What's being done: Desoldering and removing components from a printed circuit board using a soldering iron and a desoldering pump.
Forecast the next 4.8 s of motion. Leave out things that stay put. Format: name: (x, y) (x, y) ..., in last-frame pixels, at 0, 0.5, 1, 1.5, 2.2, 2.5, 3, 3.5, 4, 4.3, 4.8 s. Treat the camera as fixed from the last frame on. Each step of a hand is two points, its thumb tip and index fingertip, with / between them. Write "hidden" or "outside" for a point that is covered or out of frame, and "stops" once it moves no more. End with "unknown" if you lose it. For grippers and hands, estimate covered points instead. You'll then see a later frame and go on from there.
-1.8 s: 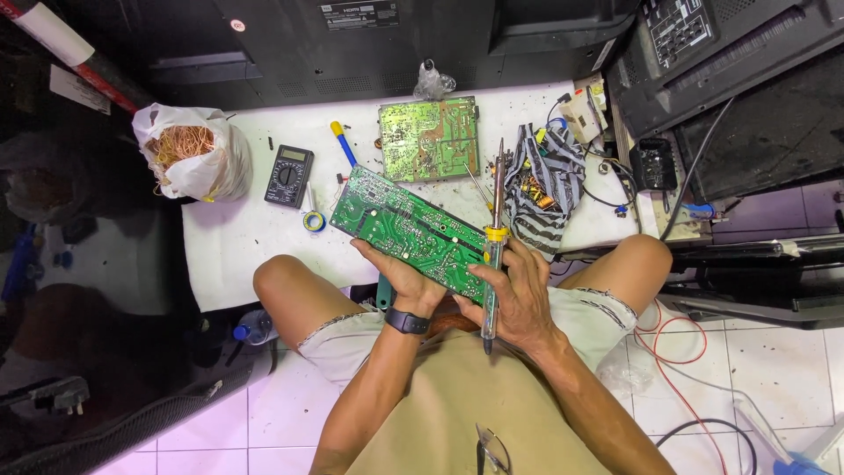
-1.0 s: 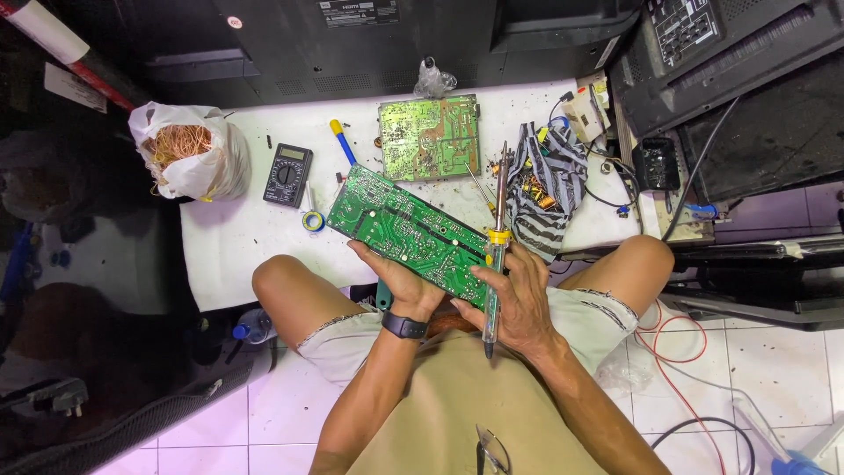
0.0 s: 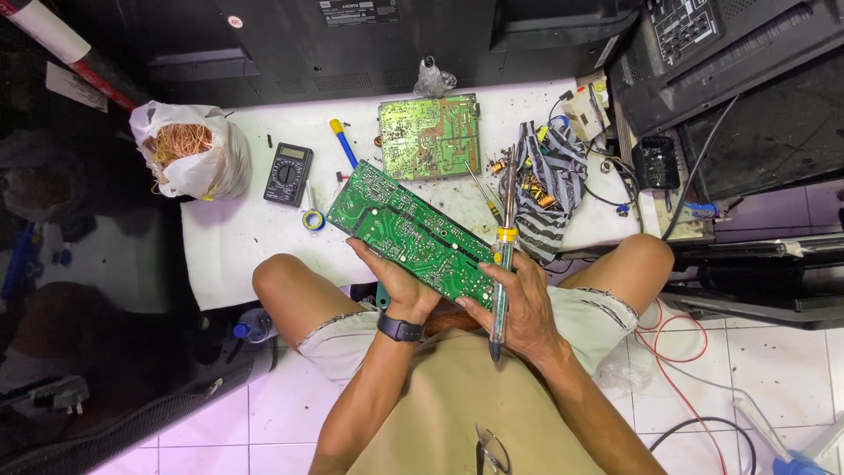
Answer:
long green and tan circuit board: (417, 236) (431, 239) (411, 237) (411, 245) (390, 264) (341, 281) (353, 307) (406, 284) (435, 240) (440, 253) (430, 257)
soldering iron with yellow collar: (505, 251) (532, 247) (501, 286) (512, 298) (507, 263) (466, 207) (436, 198) stops
yellow and black screwdriver: (489, 202) (489, 202) (489, 202) (489, 202) (489, 202) (489, 202) (489, 202) (491, 210) (498, 218) stops
left hand: (351, 234)/(394, 203) (357, 230)/(402, 207) (394, 204)/(424, 182) (391, 197)/(400, 218) (357, 237)/(371, 240) (312, 253)/(324, 254) (331, 275)/(342, 273) (372, 251)/(401, 252) (390, 223)/(421, 215) (386, 230)/(427, 220) (343, 262)/(386, 218)
right hand: (465, 302)/(484, 267) (493, 283)/(507, 264) (474, 318)/(473, 309) (475, 323)/(481, 318) (474, 312)/(493, 288) (463, 235)/(455, 216) (488, 231)/(490, 211) (504, 232)/(502, 221) (521, 247)/(514, 236) (526, 245)/(523, 231) (531, 248)/(526, 234)

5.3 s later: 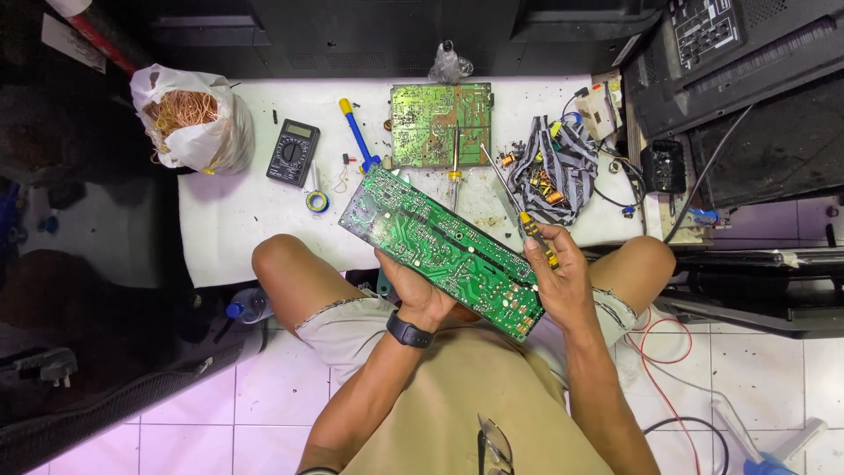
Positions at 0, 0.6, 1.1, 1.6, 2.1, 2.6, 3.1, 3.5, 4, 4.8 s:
yellow and black screwdriver: (521, 212) (525, 212) (526, 219) (525, 222) (524, 226) (524, 225) (526, 229) stops
left hand: (363, 230)/(404, 198) (374, 222)/(414, 194) (376, 222)/(416, 195) (378, 223)/(419, 199) (382, 220)/(423, 199) (381, 228)/(422, 210) (385, 225)/(427, 210) (372, 259)/(410, 236) (449, 247)/(423, 221) (447, 244)/(426, 224)
right hand: (530, 239)/(526, 227) (531, 237)/(531, 224) (534, 243)/(532, 228) (532, 249)/(531, 234) (531, 253)/(531, 237) (532, 251)/(532, 233) (536, 257)/(538, 236) (542, 258)/(549, 240) (546, 258)/(553, 239) (539, 258)/(546, 239)

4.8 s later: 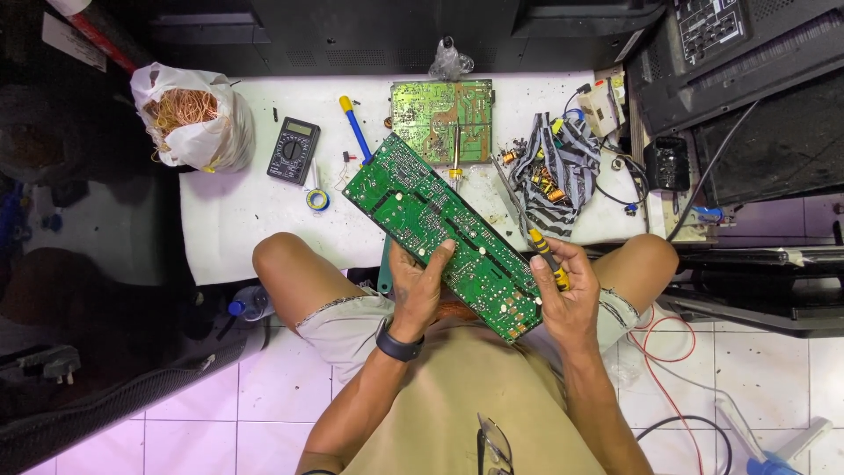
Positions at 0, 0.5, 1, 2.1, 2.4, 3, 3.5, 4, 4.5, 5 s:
long green and tan circuit board: (446, 236) (447, 237) (447, 240) (420, 238) (415, 233) (444, 218) (452, 214) (462, 202) stops
soldering iron with yellow collar: (455, 178) (455, 178) (455, 178) (455, 178) (453, 187) (542, 243) (527, 252) (538, 245) (516, 240) (503, 233)
yellow and black screwdriver: (531, 230) (532, 226) (530, 237) (481, 172) stops
left hand: (445, 242)/(424, 223) (432, 256)/(420, 242) (428, 254)/(419, 245) (409, 236)/(399, 223) (403, 233)/(393, 222) (443, 214)/(412, 201) (449, 205)/(424, 196) (453, 193)/(440, 184) (451, 208)/(428, 180) (415, 219)/(403, 198)
right hand: (539, 256)/(545, 238) (538, 254)/(542, 236) (537, 263)/(545, 244) (458, 215)/(452, 198) (446, 219)/(445, 206) (543, 284)/(538, 265) (514, 283)/(516, 264) (538, 281)/(545, 260) (525, 256)/(525, 246) (516, 248)/(516, 239)

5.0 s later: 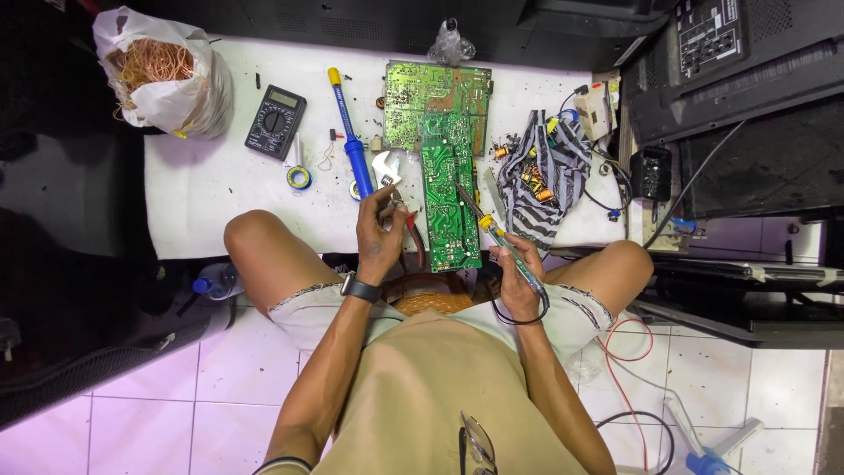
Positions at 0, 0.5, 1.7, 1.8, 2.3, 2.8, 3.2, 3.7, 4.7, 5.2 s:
soldering iron with yellow collar: (494, 231) (488, 231) (528, 220) (549, 213) (526, 240) (516, 267) (509, 270) (495, 263) (499, 226) (495, 223)
blue and yellow desoldering pump: (353, 146) (374, 144) (391, 174) (410, 207) (439, 294) (447, 311) (452, 329) (440, 328) (393, 185) (411, 188)
left hand: (404, 208)/(393, 186) (397, 214)/(387, 194) (387, 210)/(378, 193) (397, 245)/(392, 220) (435, 308)/(435, 279) (456, 339)/(461, 284) (476, 376)/(462, 303) (515, 395)/(491, 316) (420, 182)/(395, 170) (438, 184)/(411, 174)
right hand: (504, 247)/(504, 237) (499, 246)/(499, 236) (538, 244)/(542, 228) (554, 243)/(558, 225) (563, 277)/(543, 256) (597, 314)/(540, 283) (556, 325)/(533, 300) (522, 312)/(515, 294) (515, 241)/(509, 223) (512, 239)/(506, 221)

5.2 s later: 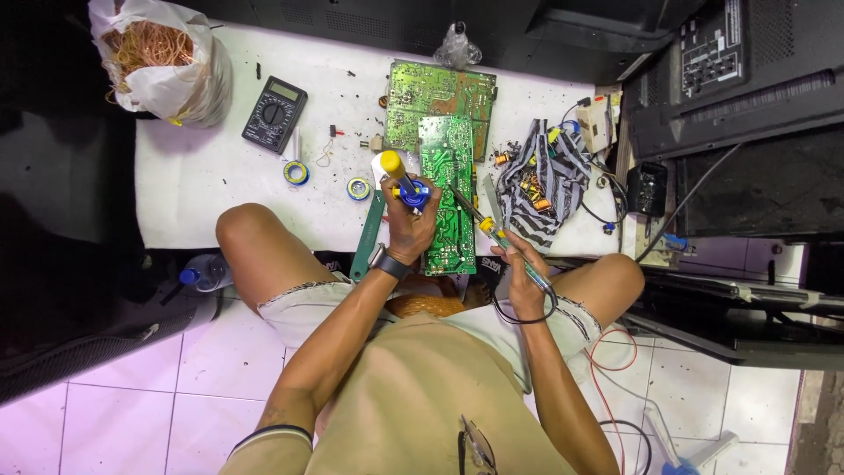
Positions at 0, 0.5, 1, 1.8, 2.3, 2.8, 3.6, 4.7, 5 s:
blue and yellow desoldering pump: (410, 191) (412, 201) (403, 196) (402, 197) (404, 197) (406, 195) (426, 145) (417, 169) (412, 167)
left hand: (440, 190)/(412, 178) (440, 197)/(416, 186) (431, 190)/(408, 179) (430, 192)/(405, 181) (431, 191)/(406, 181) (432, 190)/(407, 179) (436, 153)/(421, 127) (437, 184)/(420, 148) (429, 182)/(413, 146)
right hand: (510, 248)/(505, 230) (506, 245)/(502, 227) (498, 243)/(494, 227) (490, 251)/(486, 232) (495, 244)/(491, 225) (497, 237)/(492, 219) (501, 235)/(495, 218) stops

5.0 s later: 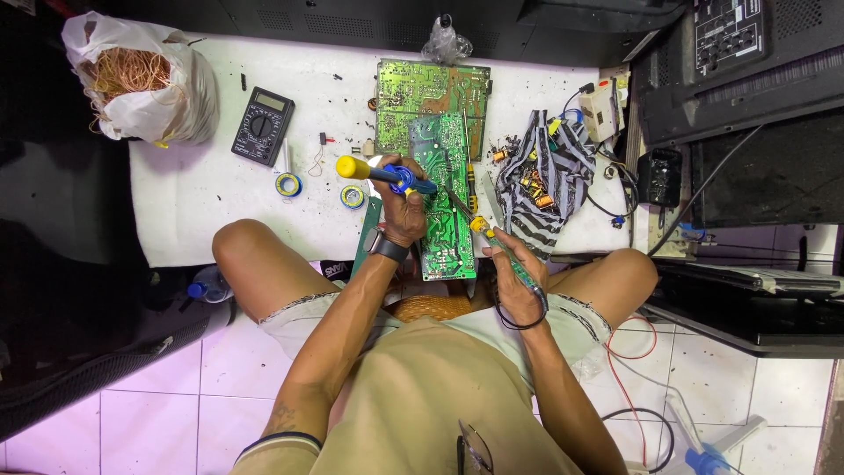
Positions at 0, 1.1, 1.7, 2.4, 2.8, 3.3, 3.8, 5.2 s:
long green and tan circuit board: (443, 195) (443, 195) (443, 195) (442, 199) (444, 200) (446, 215) (440, 219) (428, 231)
soldering iron with yellow collar: (485, 232) (489, 231) (518, 256) (495, 224) (493, 222) (520, 240) (518, 245) (506, 280)
blue and yellow desoldering pump: (398, 178) (408, 163) (450, 188) (403, 202) (405, 209) (399, 233) (388, 243) (388, 249)
left hand: (416, 194)/(399, 155) (418, 177)/(406, 140) (464, 208)/(449, 167) (427, 213)/(404, 197) (438, 217)/(420, 200) (434, 235)/(416, 218) (427, 244)/(408, 227) (438, 246)/(402, 228)
right hand: (498, 250)/(492, 230) (500, 249)/(494, 230) (530, 275)/(528, 253) (460, 259)/(477, 236) (453, 255)/(473, 234) (464, 286)/(499, 262) (464, 295)/(498, 270) (453, 334)/(488, 315)

